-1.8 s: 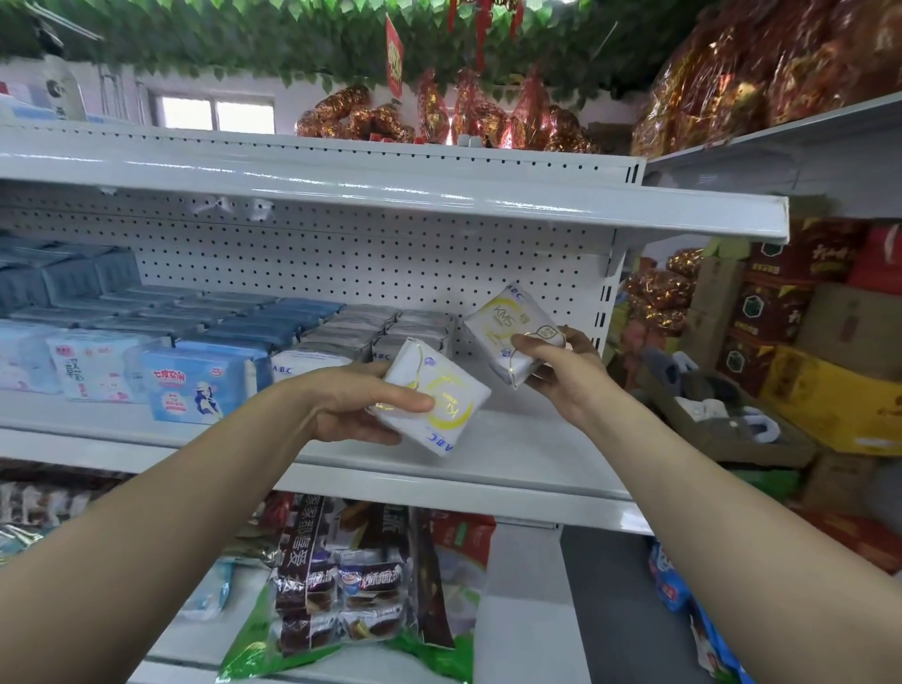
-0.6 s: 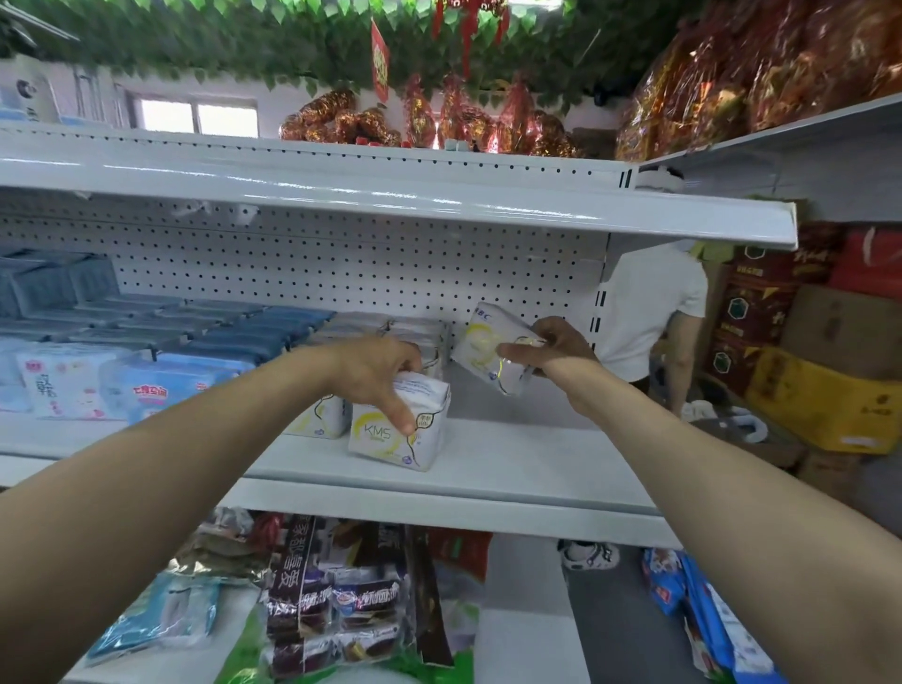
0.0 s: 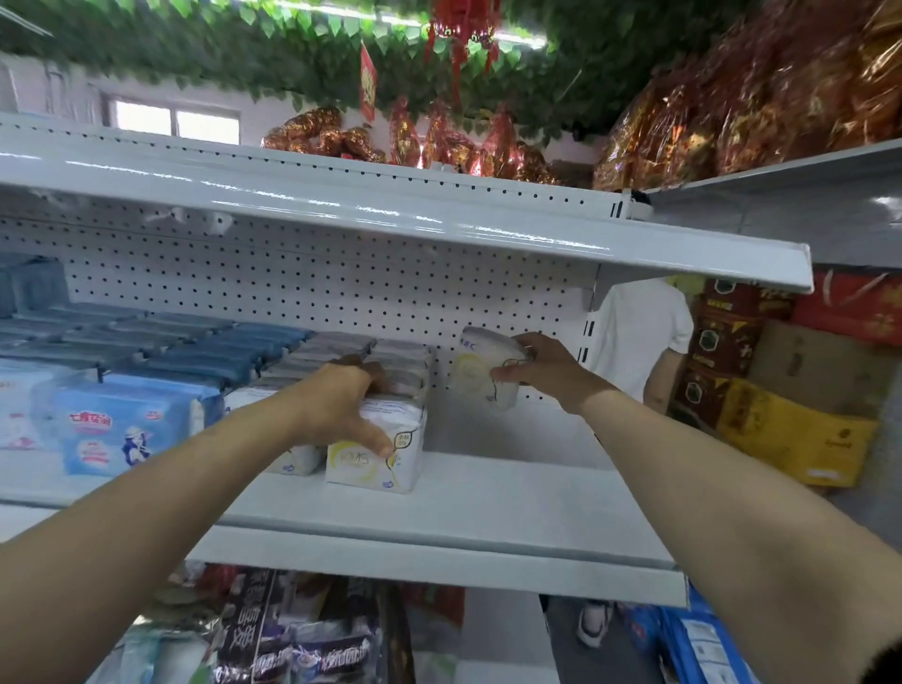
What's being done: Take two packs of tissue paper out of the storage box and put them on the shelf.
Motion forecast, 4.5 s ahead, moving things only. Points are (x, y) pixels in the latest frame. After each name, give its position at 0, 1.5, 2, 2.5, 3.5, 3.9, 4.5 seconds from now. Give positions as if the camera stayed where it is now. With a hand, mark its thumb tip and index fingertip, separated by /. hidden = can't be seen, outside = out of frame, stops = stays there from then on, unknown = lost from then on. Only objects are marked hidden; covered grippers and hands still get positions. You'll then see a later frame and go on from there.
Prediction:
white and yellow tissue pack: (376, 444) (371, 441) (380, 444) (392, 450) (399, 419) stops
white and yellow tissue pack: (488, 367) (457, 379) (460, 378) (455, 373) (458, 385) (458, 385) hidden
left hand: (396, 455)/(384, 397) (396, 449)/(384, 387) (400, 448)/(387, 388) (404, 429)/(393, 370) outside unknown
right hand: (491, 376)/(503, 354) (467, 387)/(470, 354) (461, 383)/(468, 350) (465, 371)/(483, 340) (124, 511)/(213, 424) outside outside

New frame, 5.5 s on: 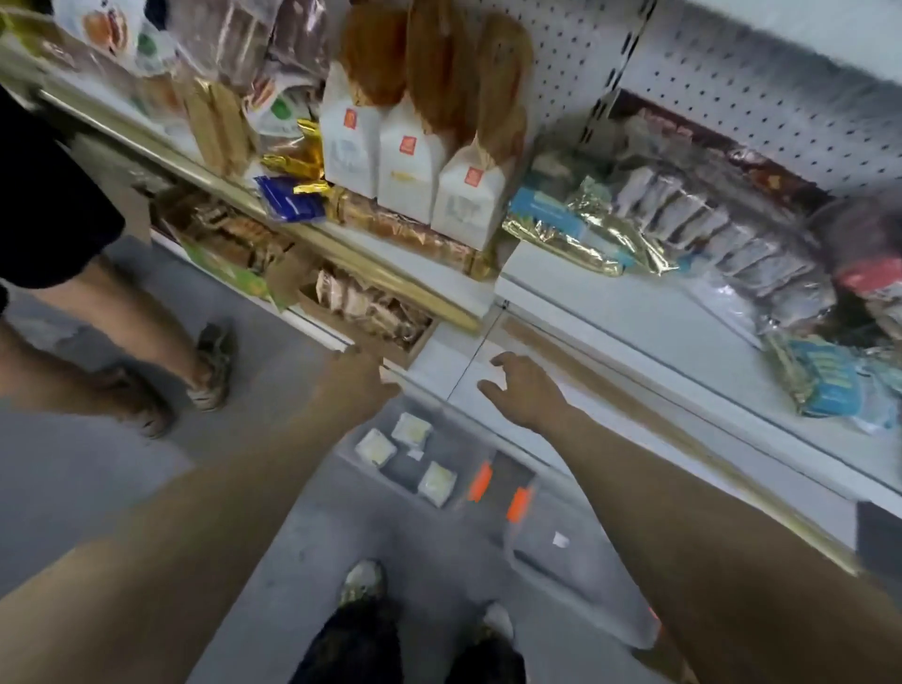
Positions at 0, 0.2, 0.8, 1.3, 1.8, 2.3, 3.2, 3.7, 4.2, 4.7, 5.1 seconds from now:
white and yellow tissue pack: (375, 448) (375, 448) (375, 448) (382, 453) (388, 450) (402, 430) (780, 650) hidden hidden hidden hidden
white and yellow tissue pack: (437, 484) (437, 484) (437, 484) (433, 483) (434, 467) (453, 454) outside hidden hidden hidden hidden
left hand: (397, 380)/(377, 358) (385, 411)/(368, 398) (384, 442)/(367, 436) (395, 450)/(368, 430) (400, 441)/(383, 445) (407, 428)/(403, 435) (772, 634)/(739, 599) unknown
right hand: (481, 381)/(496, 362) (468, 422)/(478, 410) (430, 453)/(445, 452) (428, 481)/(439, 462) (426, 461)/(444, 461) (449, 460)/(456, 467) outside unknown

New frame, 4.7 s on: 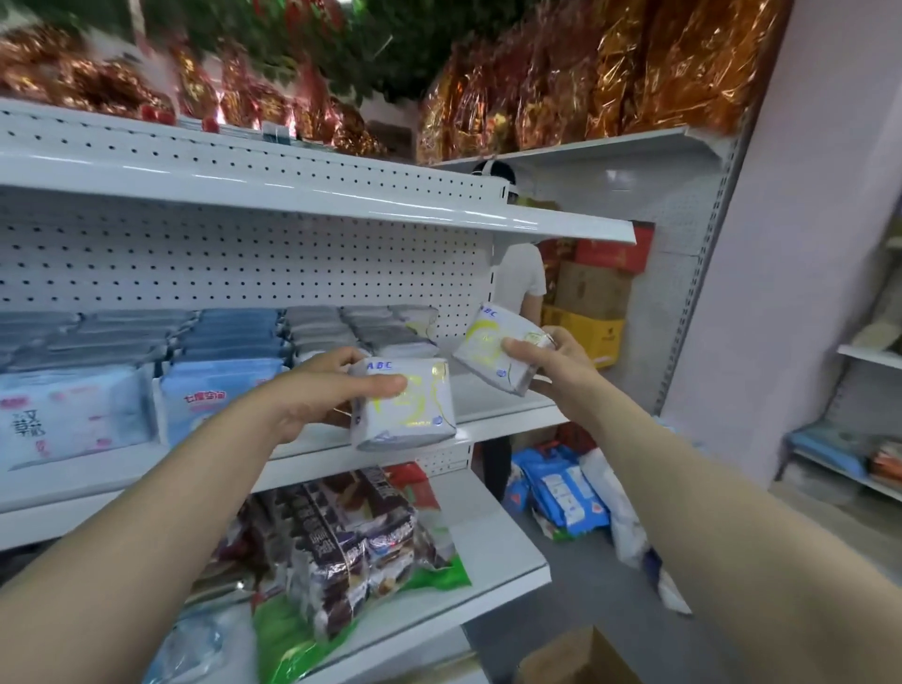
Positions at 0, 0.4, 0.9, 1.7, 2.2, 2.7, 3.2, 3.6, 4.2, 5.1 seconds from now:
white and yellow tissue pack: (403, 402) (456, 371) (478, 386) (482, 385) (486, 379) (504, 346) (467, 349) (455, 347) (452, 347) (471, 346)
white and yellow tissue pack: (503, 348) (522, 318) (516, 343) (474, 336) (470, 333) (491, 312) stops
left hand: (414, 386)/(387, 379) (467, 369)/(423, 358) (473, 384)/(442, 372) (480, 384)/(437, 371) (492, 379)/(439, 369) (499, 351)/(482, 332) (463, 352)/(446, 328) (449, 352)/(431, 323) (445, 354)/(423, 324) (401, 331)/(359, 315)
right hand: (502, 345)/(525, 340) (508, 325)/(517, 300) (484, 354)/(474, 333) (439, 344)/(438, 321) (433, 341)/(434, 316) (462, 317)/(462, 294) (505, 311)/(505, 291) (499, 326)/(499, 309) (497, 316)/(496, 309) (469, 303)/(465, 297)

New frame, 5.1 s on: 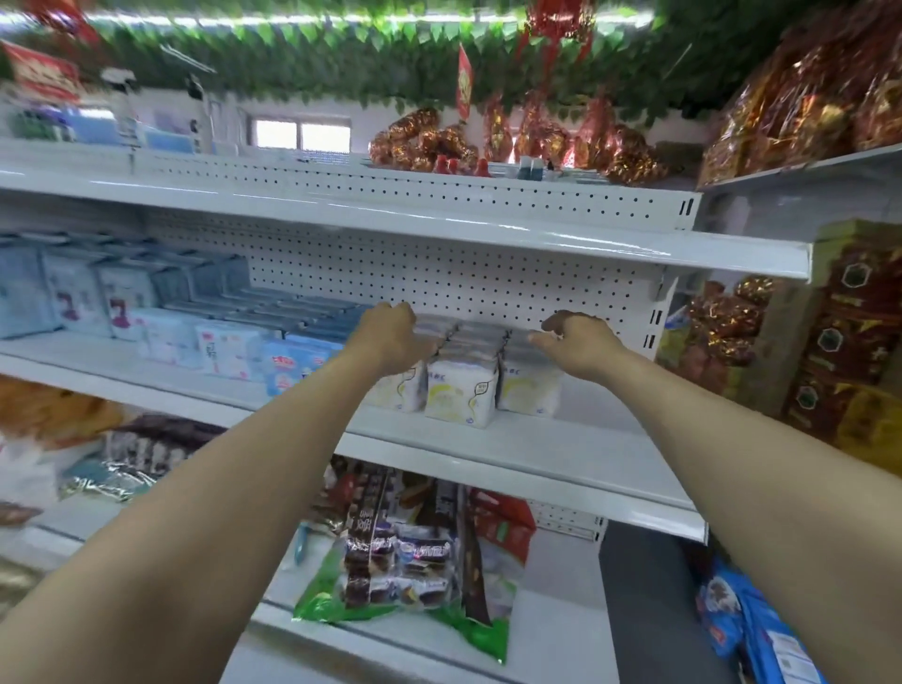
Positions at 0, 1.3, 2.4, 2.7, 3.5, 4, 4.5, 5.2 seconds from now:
left hand: (433, 345)/(408, 323) outside outside outside outside outside outside outside
right hand: (529, 332)/(545, 327) outside outside outside outside outside outside outside

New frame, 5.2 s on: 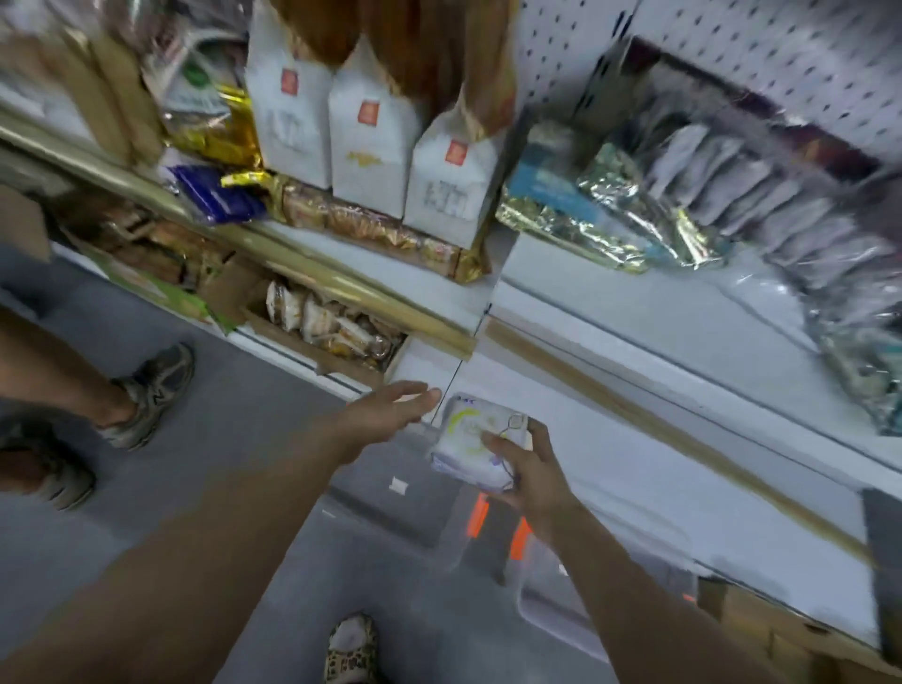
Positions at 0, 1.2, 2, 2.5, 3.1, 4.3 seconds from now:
white and yellow tissue pack: (479, 441) hidden hidden hidden outside outside

